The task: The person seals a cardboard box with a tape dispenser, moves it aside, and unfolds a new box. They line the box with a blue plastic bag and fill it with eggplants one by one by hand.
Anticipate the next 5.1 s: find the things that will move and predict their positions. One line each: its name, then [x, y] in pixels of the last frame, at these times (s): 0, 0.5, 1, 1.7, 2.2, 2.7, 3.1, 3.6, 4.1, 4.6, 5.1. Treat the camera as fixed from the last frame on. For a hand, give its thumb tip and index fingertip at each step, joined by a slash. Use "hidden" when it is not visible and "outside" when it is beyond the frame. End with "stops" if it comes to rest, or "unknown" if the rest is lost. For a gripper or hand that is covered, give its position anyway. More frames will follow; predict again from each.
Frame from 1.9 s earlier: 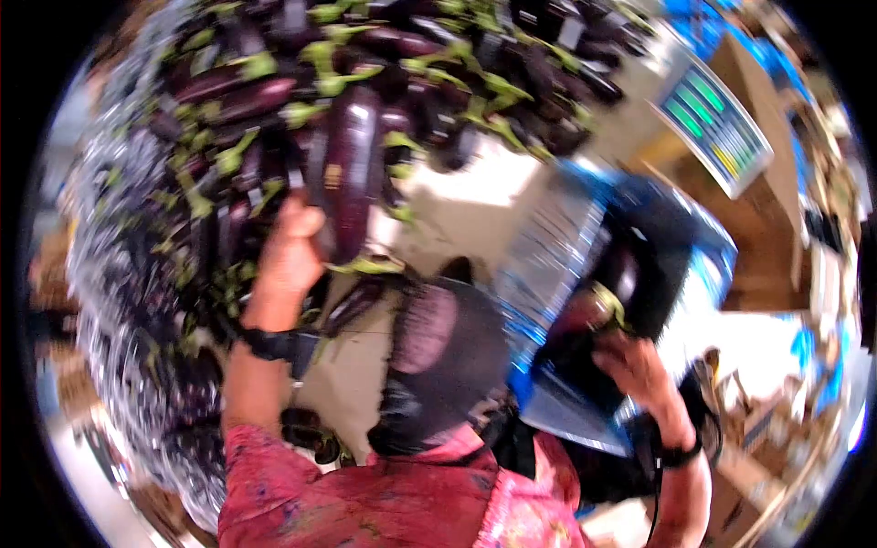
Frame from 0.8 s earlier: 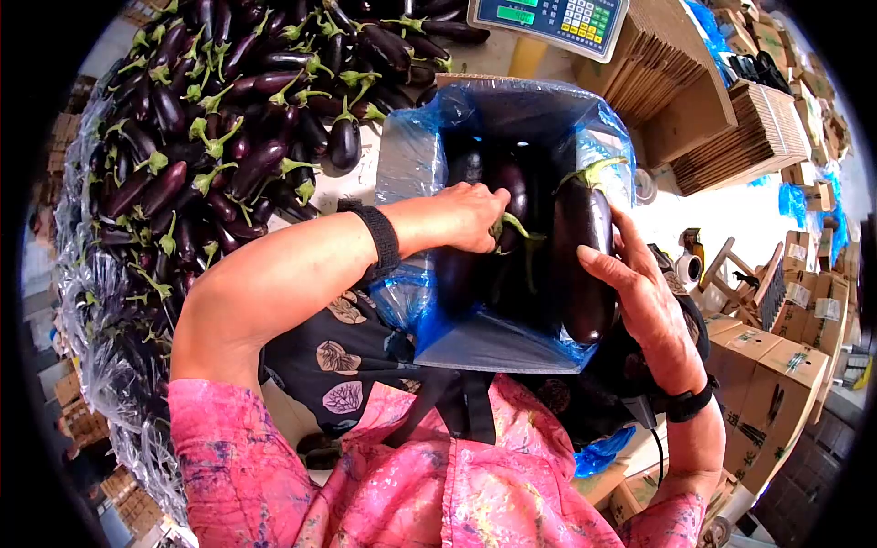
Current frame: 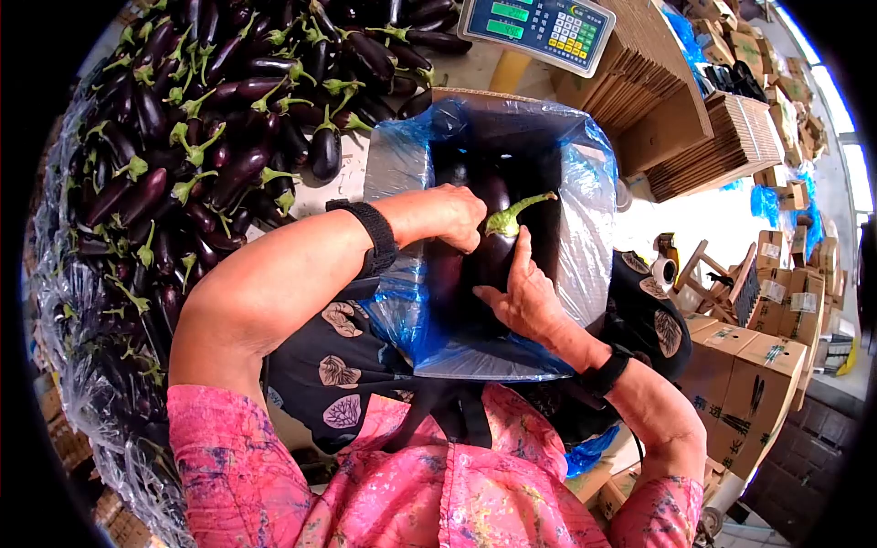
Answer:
large purple eggplant: [496, 267] [506, 276] [512, 273] [508, 280] [513, 281] [503, 272] stops
glossy purple eggplant: hidden hidden hidden hidden hidden hidden hidden [263, 291] [261, 292] [228, 279] [186, 254]
left hand: [465, 243]/[461, 226] [468, 238]/[465, 228] [473, 228]/[479, 217] [497, 228]/[494, 212] [483, 247]/[480, 216] [486, 189]/[492, 169] [317, 170]/[328, 165] [273, 372]/[273, 372] [267, 281]/[274, 297] [238, 287]/[239, 269] [202, 287]/[203, 222]
right hand: [481, 290]/[531, 231] [486, 291]/[531, 232] [516, 277]/[502, 217] [512, 268]/[526, 214] [515, 265]/[532, 207] [582, 219]/[582, 194] [564, 243]/[559, 210] [513, 257]/[501, 233] [474, 320]/[470, 309] [470, 312]/[459, 295] [452, 278]/[434, 254]

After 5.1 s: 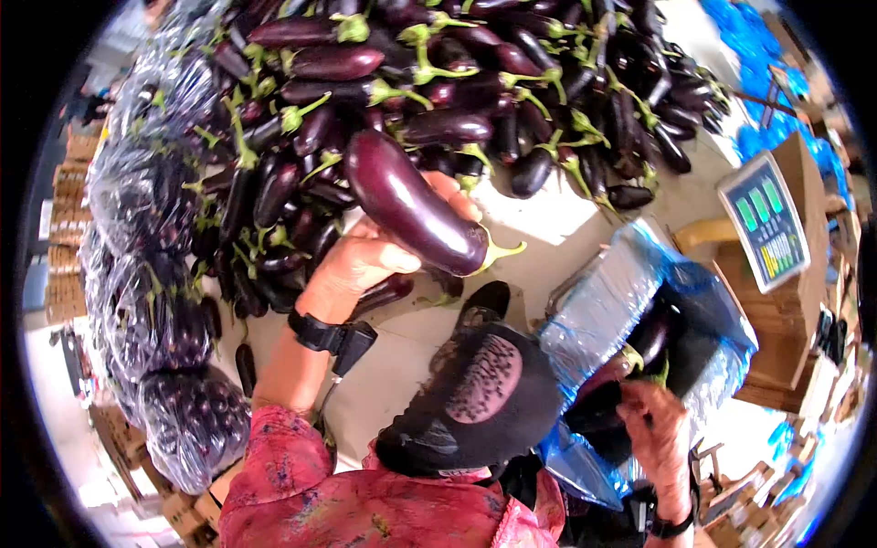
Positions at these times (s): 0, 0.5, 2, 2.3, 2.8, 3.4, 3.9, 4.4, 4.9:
glossy purple eggplant: [411, 203] [732, 328] [692, 330] [632, 332] [633, 336] [641, 336] stops
dark long-stemmed eggplant: [344, 278] [344, 278] [344, 278] [344, 278] [344, 278] [344, 278] [344, 278] [352, 270] [426, 235]
left hand: [420, 267]/[458, 186] [621, 291]/[649, 250] [518, 247]/[522, 231] [555, 268]/[560, 249] [358, 256]/[361, 251] [409, 289]/[411, 286] [341, 296]/[341, 288] [360, 281]/[347, 263] [389, 216]/[417, 181]
right hand: [624, 412]/[627, 387] [702, 401]/[725, 346] [704, 381]/[682, 387] [605, 403]/[615, 403] [624, 367]/[640, 369] [633, 413]/[666, 393] [627, 408]/[666, 365] [625, 403]/[654, 357] [623, 407]/[662, 364]

